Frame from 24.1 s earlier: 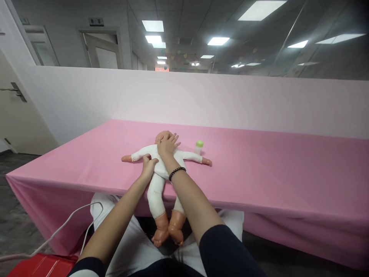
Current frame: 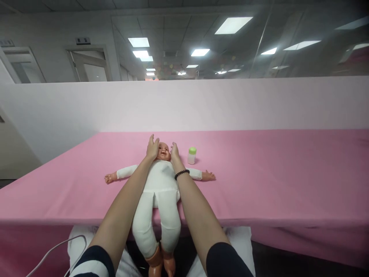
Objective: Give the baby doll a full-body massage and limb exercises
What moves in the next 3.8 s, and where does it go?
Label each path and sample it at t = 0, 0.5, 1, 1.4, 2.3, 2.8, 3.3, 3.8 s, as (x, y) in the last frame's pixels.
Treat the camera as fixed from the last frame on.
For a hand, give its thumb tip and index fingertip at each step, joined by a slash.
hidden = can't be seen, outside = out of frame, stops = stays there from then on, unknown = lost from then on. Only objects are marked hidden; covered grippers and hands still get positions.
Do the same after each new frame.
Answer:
left hand: (157, 138)/(154, 134) (155, 143)/(157, 143) (159, 146)/(159, 143) stops

